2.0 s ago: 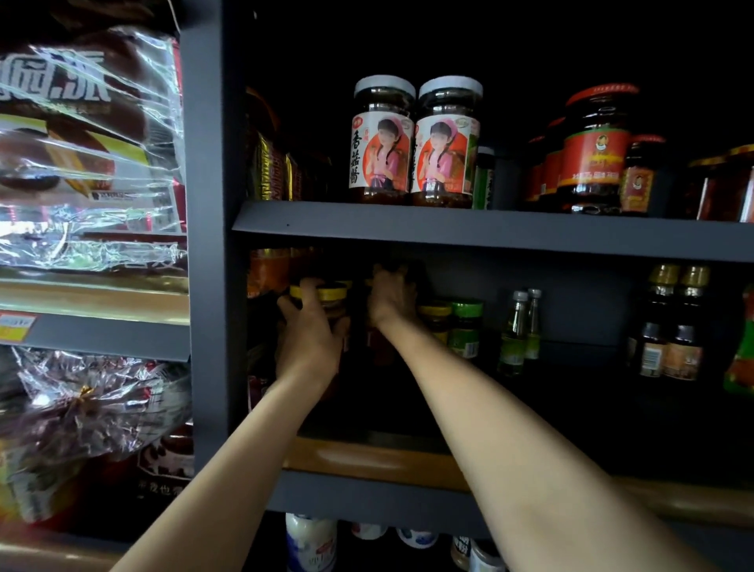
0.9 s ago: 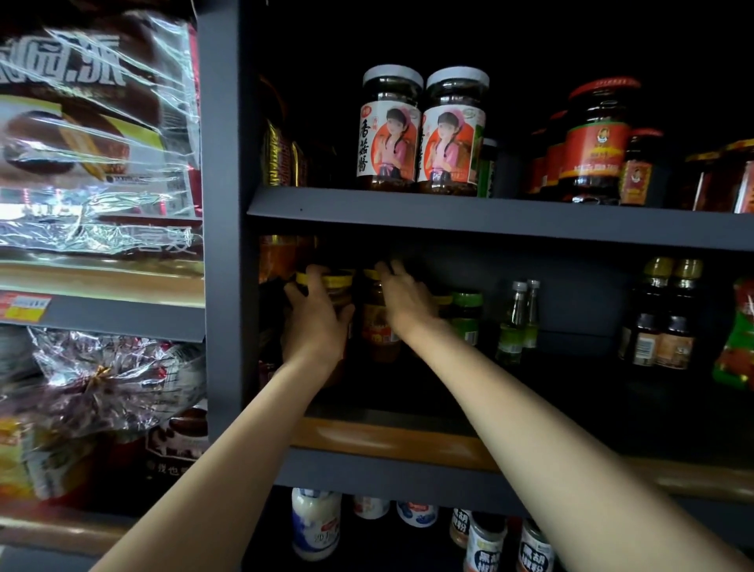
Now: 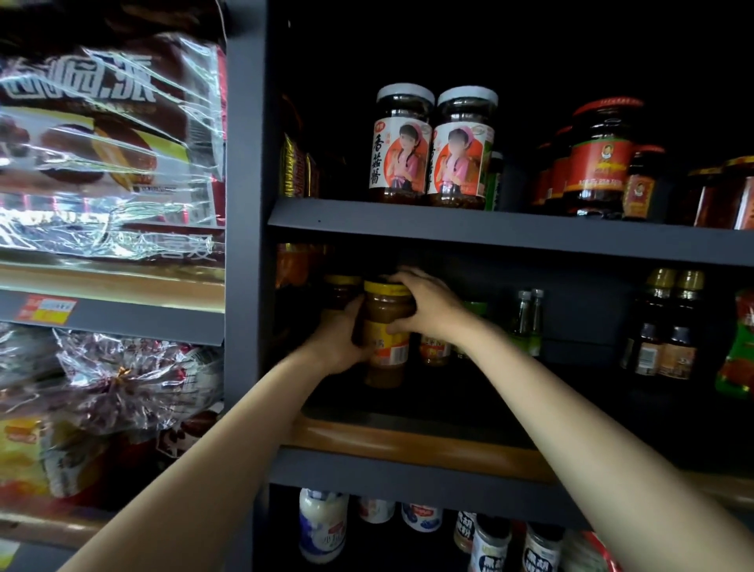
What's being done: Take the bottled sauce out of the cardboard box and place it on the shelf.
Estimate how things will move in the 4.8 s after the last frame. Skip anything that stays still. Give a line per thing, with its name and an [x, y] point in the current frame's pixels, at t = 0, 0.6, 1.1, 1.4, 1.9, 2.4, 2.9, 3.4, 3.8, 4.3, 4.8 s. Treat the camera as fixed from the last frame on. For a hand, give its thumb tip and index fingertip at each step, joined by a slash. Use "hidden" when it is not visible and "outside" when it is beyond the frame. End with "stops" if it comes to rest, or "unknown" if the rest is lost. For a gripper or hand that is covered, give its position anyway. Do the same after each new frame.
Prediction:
left hand: [381, 348]/[374, 295] [353, 361]/[361, 342] [355, 364]/[362, 354] [296, 368]/[320, 331] unknown
right hand: [386, 326]/[384, 277] [389, 313]/[395, 264] [389, 313]/[393, 269] [342, 321]/[323, 313] unknown

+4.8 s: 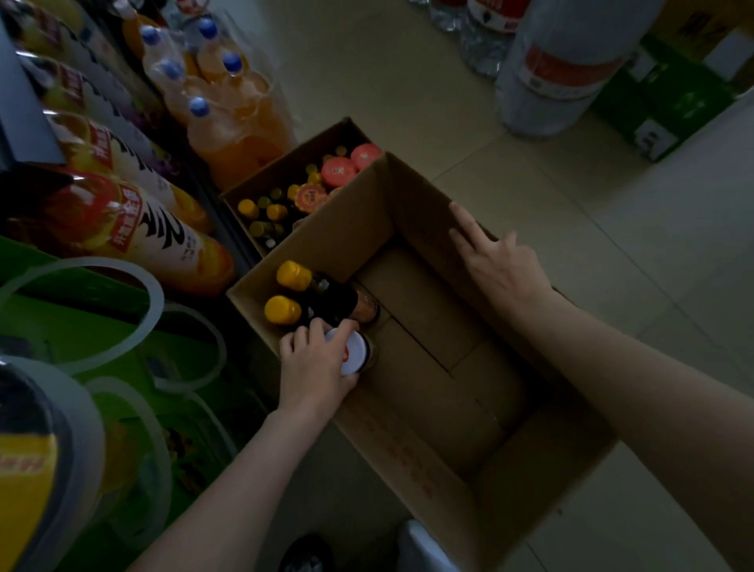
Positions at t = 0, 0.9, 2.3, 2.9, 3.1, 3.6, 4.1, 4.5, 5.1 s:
white-lidded mushroom sauce jar with green label: [351, 351] [343, 357] [378, 424] hidden hidden hidden hidden hidden hidden
yellow-capped sesame oil bottle: [300, 315] [300, 315] [346, 343] hidden hidden hidden hidden hidden hidden
left hand: [358, 361]/[352, 312] [350, 365]/[340, 316] [385, 441]/[395, 376] unknown
right hand: [494, 266]/[444, 223] [430, 317]/[408, 276] [341, 352]/[358, 349] unknown

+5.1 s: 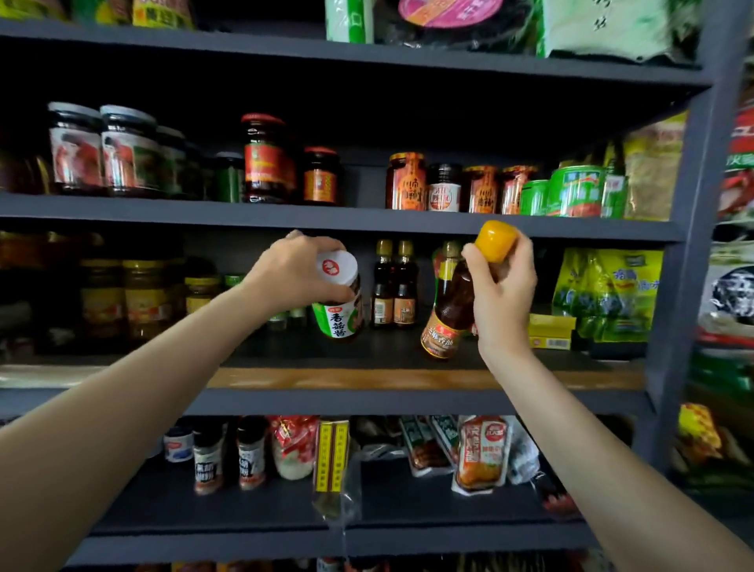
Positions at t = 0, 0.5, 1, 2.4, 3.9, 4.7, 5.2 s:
white-lidded mushroom sauce jar with green label: [337, 296] [364, 310] [368, 317] [328, 319] [73, 110] [183, 159] [204, 171]
yellow-capped sesame oil bottle: [462, 295] [475, 309] [467, 306] [382, 287] [348, 287] stops
left hand: [354, 289]/[344, 242] [383, 301]/[369, 262] [385, 303]/[372, 271] [339, 296]/[335, 277] [43, 119]/[78, 104] [122, 119]/[148, 96] [129, 121]/[147, 103]
right hand: [467, 243]/[488, 230] [473, 262]/[494, 245] [442, 312]/[467, 275] [378, 291]/[405, 270] [52, 103]/[81, 46] [159, 145]/[179, 121] [198, 175]/[197, 130]

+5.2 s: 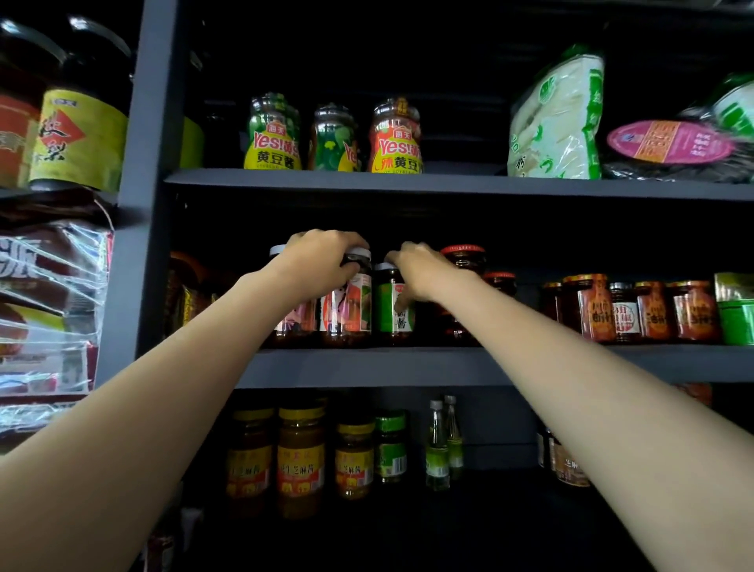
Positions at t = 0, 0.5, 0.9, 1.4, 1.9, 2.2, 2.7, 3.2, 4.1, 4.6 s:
left hand: [357, 260]/[367, 240] [356, 256]/[368, 234] [354, 254]/[367, 232] [366, 257]/[379, 224] [524, 437]/[520, 437] [474, 457]/[479, 429] [433, 489]/[449, 457] [418, 489]/[437, 458] [400, 425]/[405, 414] [354, 437]/[377, 416]
right hand: [396, 309]/[387, 262] [398, 282]/[380, 263] [402, 272]/[381, 261] [394, 275]/[382, 261] [576, 400]/[557, 407] [546, 470]/[514, 451] [485, 477]/[445, 455] [482, 474]/[441, 452] [457, 452]/[432, 449] [402, 435]/[385, 418]

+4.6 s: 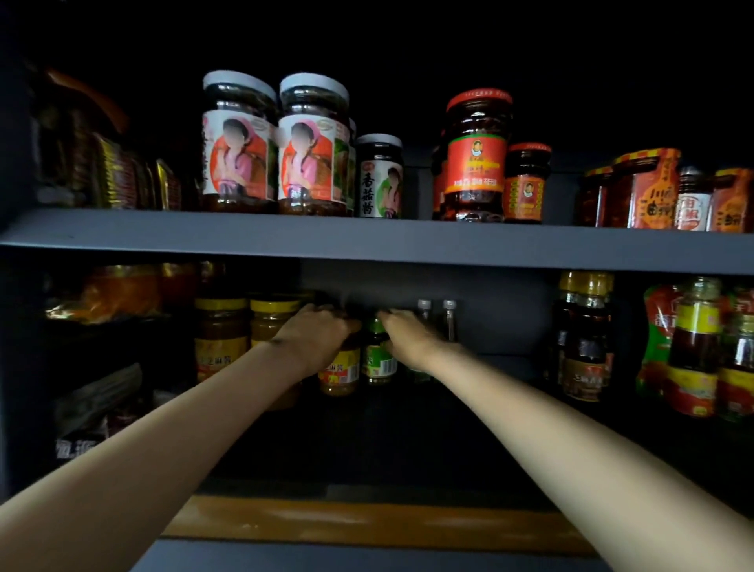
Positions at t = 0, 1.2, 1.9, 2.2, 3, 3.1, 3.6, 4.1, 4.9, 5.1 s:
left hand: [335, 335]/[364, 316] [342, 320]/[351, 313] [279, 311]/[292, 287] [279, 309]/[294, 286] [431, 345]/[446, 311] [468, 356]/[484, 322] [282, 504]/[283, 440] unknown
right hand: [392, 337]/[376, 320] [386, 323]/[379, 312] [332, 348]/[332, 325] [354, 327]/[345, 318] [452, 372]/[439, 340] [499, 383]/[480, 347] [311, 481]/[288, 474] unknown

